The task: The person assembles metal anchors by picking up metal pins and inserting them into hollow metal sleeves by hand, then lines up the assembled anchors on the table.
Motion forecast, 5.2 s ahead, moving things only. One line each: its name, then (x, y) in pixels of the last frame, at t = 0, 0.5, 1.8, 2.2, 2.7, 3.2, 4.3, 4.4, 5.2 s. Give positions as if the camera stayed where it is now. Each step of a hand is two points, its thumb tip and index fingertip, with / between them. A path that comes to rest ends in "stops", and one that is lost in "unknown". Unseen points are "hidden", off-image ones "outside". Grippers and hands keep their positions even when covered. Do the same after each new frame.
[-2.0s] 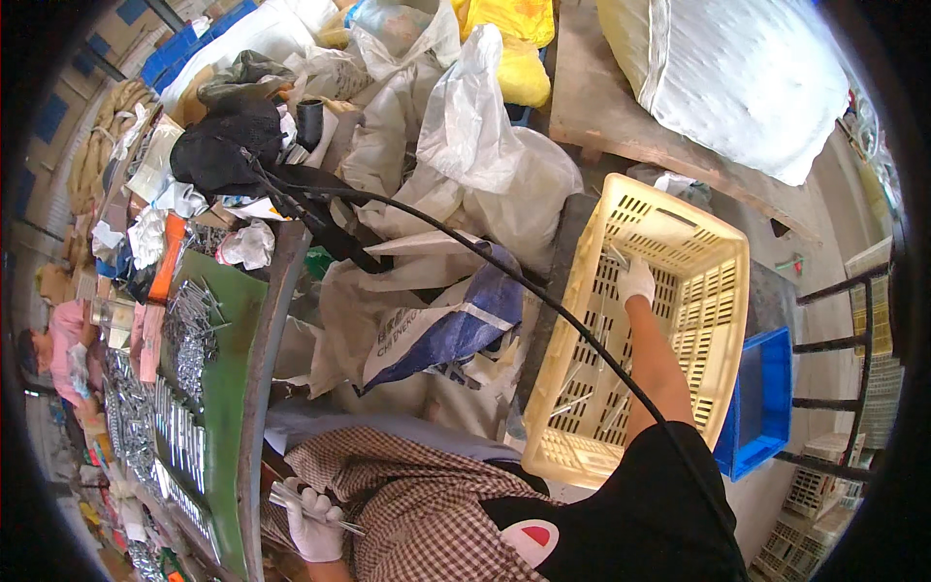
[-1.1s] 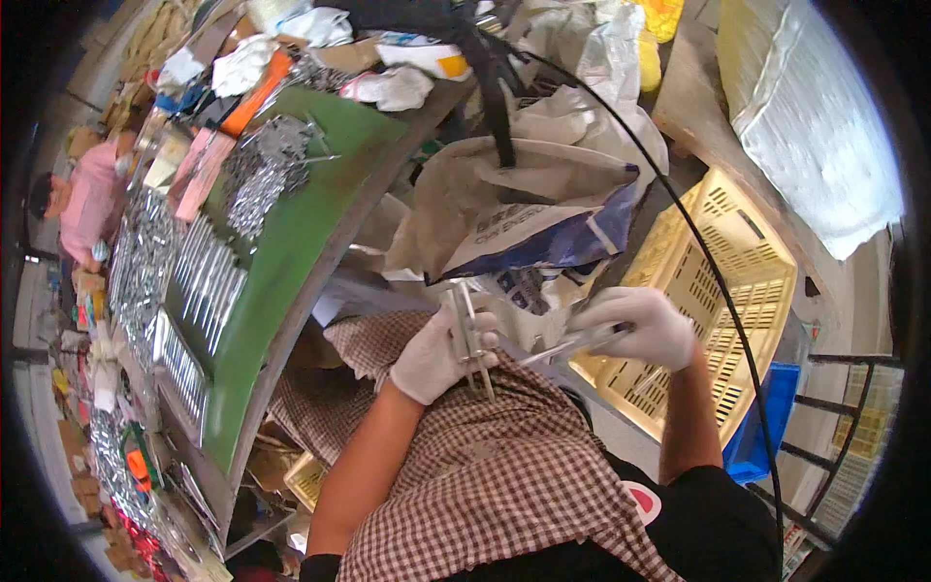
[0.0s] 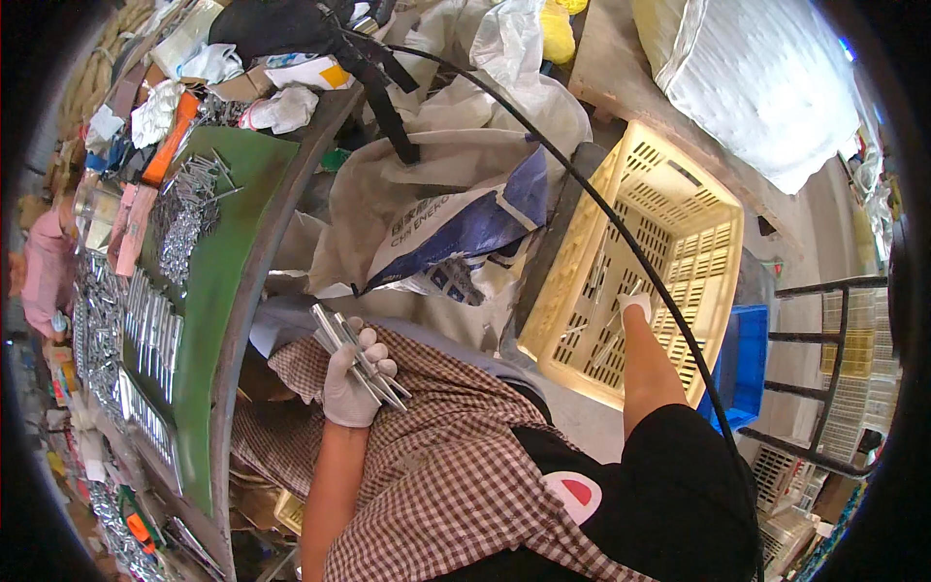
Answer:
bunch of hollow metal sleeves: (358, 358) (362, 353) (355, 366) (343, 372) (157, 352) (153, 356) (198, 427) (200, 425) (214, 455)
few hollow metal sleeves: (623, 306) (615, 283) (344, 340) hidden hidden hidden hidden hidden hidden
metal pins with thick heads: hidden hidden hidden hidden hidden hidden (164, 392) (162, 392) (222, 278)
left hand: (346, 349)/(355, 319) (348, 341)/(360, 318) (341, 349)/(353, 326) (331, 351)/(341, 322) (184, 341)/(121, 333) (198, 348)/(139, 352) (221, 436)/(180, 431) (217, 435)/(185, 429) (198, 479)/(191, 448)
right hand: (620, 294)/(638, 300) (607, 294)/(614, 289) (349, 364)/(344, 330) (324, 352)/(318, 319) (185, 397)/(127, 334) (140, 372)/(114, 351) (161, 397)/(161, 384) (160, 397)/(159, 386) (227, 262)/(229, 250)

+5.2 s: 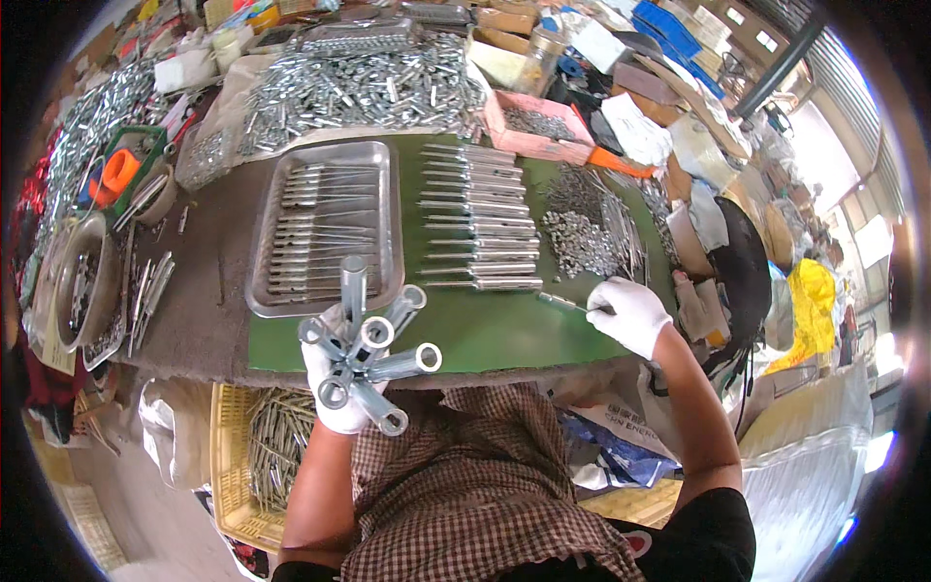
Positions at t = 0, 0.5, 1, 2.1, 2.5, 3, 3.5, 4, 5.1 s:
bunch of hollow metal sleeves: (364, 354) (371, 351) (411, 345) (433, 363) (437, 366) (437, 369) (429, 364) (412, 335) (381, 348)
metal pins with thick heads: (564, 303) (560, 299) (577, 228) (410, 256) (406, 287) hidden hidden hidden hidden
metal pins with thick heads: hidden hidden hidden hidden hidden hidden (323, 221) (318, 194) (413, 245)
left hand: (303, 331)/(340, 306) (315, 322)/(343, 320) (401, 355)/(375, 309) (397, 351)/(404, 334) (418, 369)/(392, 320) (422, 381)/(390, 325) (417, 374)/(386, 321) (383, 339)/(374, 298) (338, 325)/(364, 311)
right hand: (593, 315)/(597, 309) (567, 312)/(566, 291) (592, 227)/(582, 179) (410, 283)/(380, 239) (398, 303)/(373, 274) (358, 293)/(323, 272) (321, 226)/(329, 214) (329, 201)/(327, 189) (409, 283)/(380, 241)

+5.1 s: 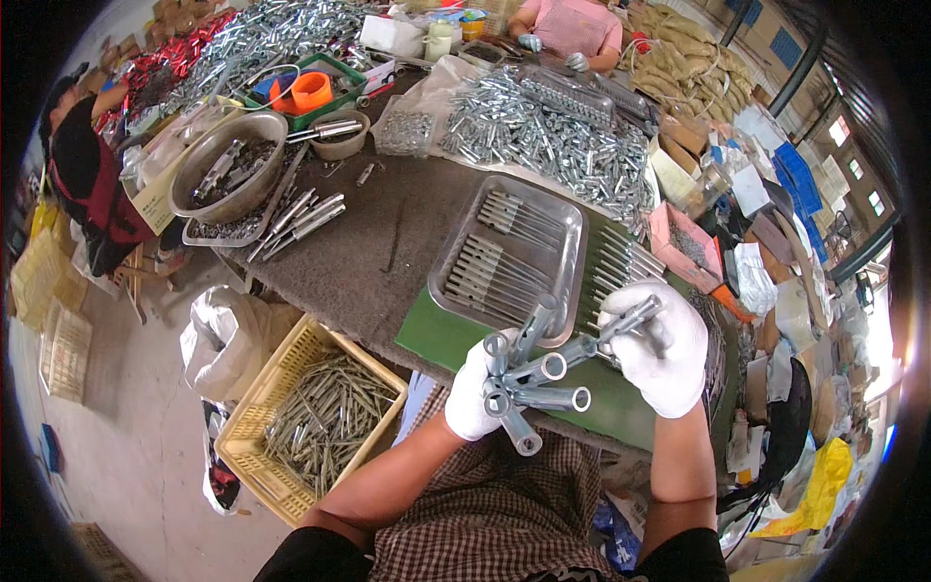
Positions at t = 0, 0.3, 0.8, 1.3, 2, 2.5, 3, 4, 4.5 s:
bunch of hollow metal sleeves: (525, 380) (528, 382) (534, 385) (530, 369) (538, 368) (543, 367) (542, 368) (543, 374) (543, 378)
metal pins with thick heads: (631, 320) (609, 342) hidden hidden hidden hidden hidden hidden hidden
metal pins with thick heads: hidden hidden (497, 252) (499, 232) (612, 323) (613, 322) (614, 322) (600, 327) hidden
left hand: (502, 345)/(520, 343) (492, 341)/(513, 341) (502, 350)/(516, 348) (517, 363)/(518, 333) (535, 379)/(516, 325) (510, 354)/(520, 321) (537, 379)/(521, 324) (534, 377)/(527, 326) (525, 373)/(525, 338)
right hand: (611, 344)/(613, 307) (593, 366)/(590, 333) (503, 258)/(504, 232) (504, 244)/(503, 223) (594, 345)/(605, 266) (601, 345)/(612, 257) (595, 343)/(602, 266) (583, 349)/(581, 290) (533, 249)/(529, 228)

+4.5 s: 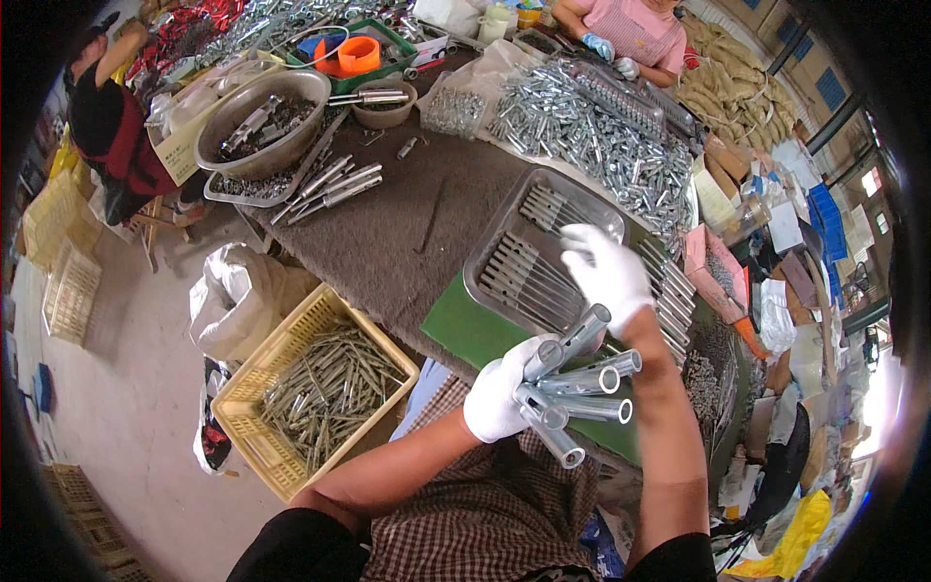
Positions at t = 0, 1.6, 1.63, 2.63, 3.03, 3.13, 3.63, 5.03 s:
bunch of hollow metal sleeves: (566, 386) (571, 381) (569, 382) (578, 390) (556, 364) (553, 361) (552, 352) (542, 368)
metal pin with thick head: hidden (536, 261) (536, 261) (536, 261) (524, 249) (525, 250) (694, 270) hidden
left hand: (549, 378)/(553, 342) (561, 386)/(547, 332) (563, 385)/(552, 337) (562, 411)/(556, 341) (548, 392)/(538, 331) (546, 385)/(536, 329) (534, 352)/(537, 329) (526, 345)/(531, 346)
right hand: (574, 252)/(573, 229) (713, 314)/(742, 222) (694, 324)/(731, 227) (611, 267)/(595, 243) (535, 254)/(538, 245) (533, 255)/(535, 243) (698, 270)/(720, 204) (670, 311)/(649, 287)

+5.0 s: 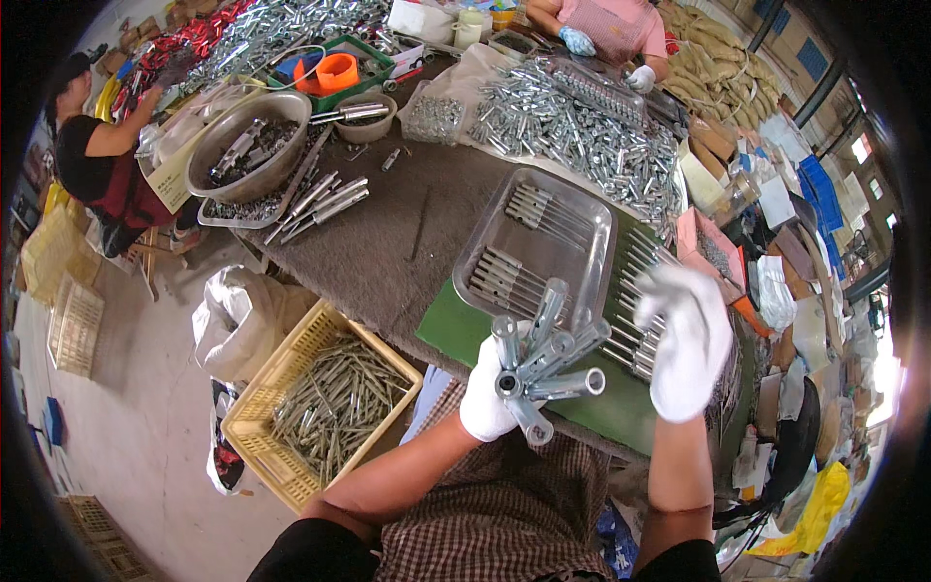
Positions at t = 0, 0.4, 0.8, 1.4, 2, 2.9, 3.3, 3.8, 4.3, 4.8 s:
bunch of hollow metal sleeves: (537, 365) (541, 367) (553, 356) (564, 360) (569, 366) (566, 359) (560, 353) (569, 346) (553, 340) (681, 407)
metal pins with thick heads: hidden (505, 261) (532, 232) (619, 350) (608, 362) hidden hidden hidden hidden hidden
metal pin with thick head: hidden hidden hidden (515, 269) (515, 269) (516, 248) (742, 259) (625, 393) hidden hidden
left hand: (518, 344)/(525, 344) (534, 367)/(530, 337) (557, 379)/(533, 319) (561, 377)/(540, 318) (565, 381)/(546, 318) (558, 387)/(536, 323) (567, 378)/(537, 312) (567, 380)/(534, 314) (565, 379)/(531, 315) (660, 424)/(670, 377)
right hand: (656, 297)/(632, 274) (521, 260)/(517, 249) (556, 244)/(547, 218) (604, 369)/(600, 320) (593, 375)/(587, 343) (520, 257)/(519, 231) (727, 257)/(732, 206) (597, 393)/(615, 370) (586, 420)/(612, 357) (671, 414)/(728, 368)

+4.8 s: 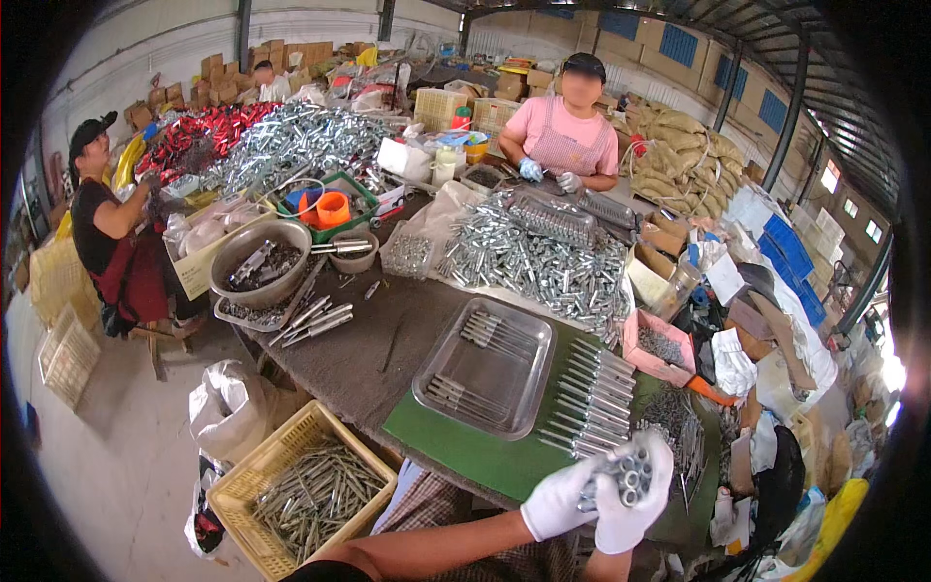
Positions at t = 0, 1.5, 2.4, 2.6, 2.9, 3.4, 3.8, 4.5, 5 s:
bunch of hollow metal sleeves: (618, 480) (614, 375) (623, 378) (623, 379) (625, 379) (620, 370) (626, 380) (690, 419) (623, 374)
left hand: (607, 500)/(608, 458) (602, 384)/(612, 358) (614, 375)/(615, 352) (614, 382)/(621, 357) (616, 382)/(624, 360) (613, 358)/(612, 340) (619, 384)/(628, 362) (626, 501)/(652, 498) (614, 372)/(610, 353)
right hand: (604, 485)/(653, 439) (634, 362)/(626, 356) (662, 357)/(628, 359) (657, 357)/(631, 362) (661, 364)/(645, 363) (607, 497)/(623, 478) (608, 540)/(632, 514) outside outside

